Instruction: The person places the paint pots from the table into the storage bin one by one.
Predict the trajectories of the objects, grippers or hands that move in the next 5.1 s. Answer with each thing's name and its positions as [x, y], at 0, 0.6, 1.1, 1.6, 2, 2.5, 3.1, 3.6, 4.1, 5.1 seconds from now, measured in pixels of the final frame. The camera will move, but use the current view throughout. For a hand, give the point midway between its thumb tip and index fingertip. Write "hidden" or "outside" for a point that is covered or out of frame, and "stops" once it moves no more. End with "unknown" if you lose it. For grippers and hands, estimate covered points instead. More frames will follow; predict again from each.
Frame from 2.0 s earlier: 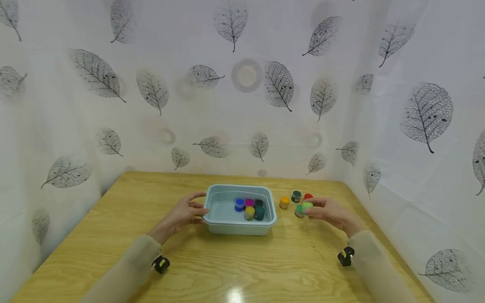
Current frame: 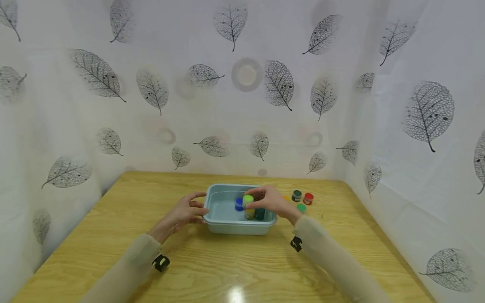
paint pot with lime green lid: [248, 201] [243, 206] [240, 210] stops
right hand: [245, 202] [240, 207] [237, 210] [237, 212] [237, 211] [239, 202] [248, 201] [267, 191] [281, 192] [298, 200]

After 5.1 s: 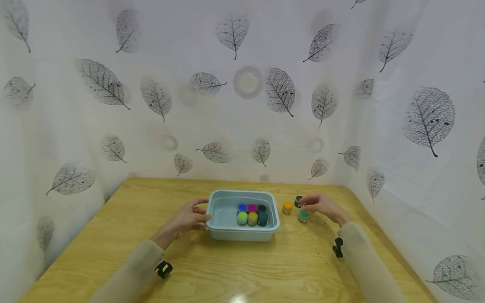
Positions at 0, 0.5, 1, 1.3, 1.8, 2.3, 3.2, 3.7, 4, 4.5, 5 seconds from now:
paint pot with emerald green lid: [304, 215] [303, 215] [304, 216] [303, 214] [296, 209] [286, 206] [265, 202] [254, 203] [246, 203] [238, 204] [236, 207]
right hand: [301, 206] [302, 212] [300, 215] [299, 213] [293, 209] [281, 207] [262, 202] [251, 203] [242, 203] [235, 204] [231, 206]

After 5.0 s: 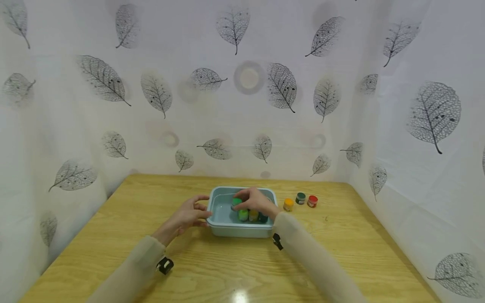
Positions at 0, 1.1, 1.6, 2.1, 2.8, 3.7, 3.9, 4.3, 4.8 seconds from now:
right hand: [232, 203] [232, 205] [232, 205] [233, 205] [236, 199] [262, 190] [269, 188] [281, 189] [289, 197]

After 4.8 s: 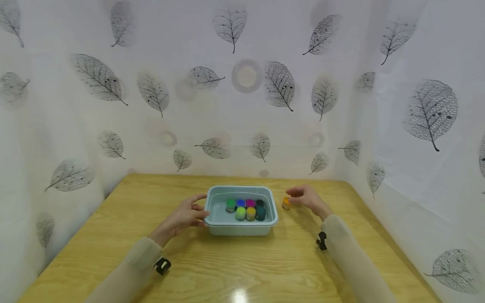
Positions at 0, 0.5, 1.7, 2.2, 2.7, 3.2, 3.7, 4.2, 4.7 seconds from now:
paint pot with orange lid: [286, 203] [287, 203] [279, 192] [272, 191] [267, 193] [255, 197] [248, 199] [242, 202] [234, 205]
right hand: [287, 196] [286, 201] [277, 192] [268, 191] [263, 193] [253, 197] [245, 199] [238, 202] [231, 205]

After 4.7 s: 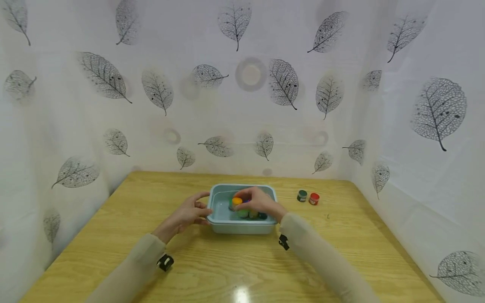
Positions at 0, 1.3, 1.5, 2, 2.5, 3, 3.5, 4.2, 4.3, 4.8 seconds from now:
right hand: [233, 204] [230, 210] [230, 211] [231, 211] [230, 210] [237, 204] [247, 194] [273, 184] [277, 183] [293, 184]

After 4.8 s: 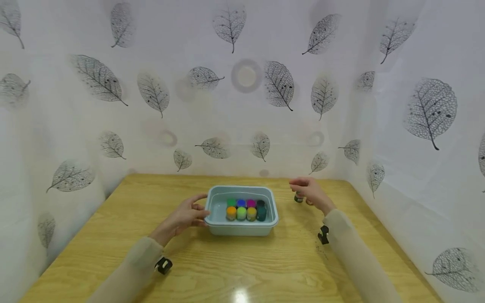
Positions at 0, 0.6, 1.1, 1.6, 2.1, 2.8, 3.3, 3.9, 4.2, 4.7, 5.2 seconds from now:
paint pot with dark green lid: [299, 198] [299, 198] [297, 198] [292, 200] [290, 199] [281, 193] [269, 191] [249, 197] [240, 200] [232, 203] [227, 204]
right hand: [290, 185] [297, 189] [294, 194] [290, 200] [288, 198] [278, 192] [265, 191] [244, 198] [236, 201] [228, 203] [223, 204]

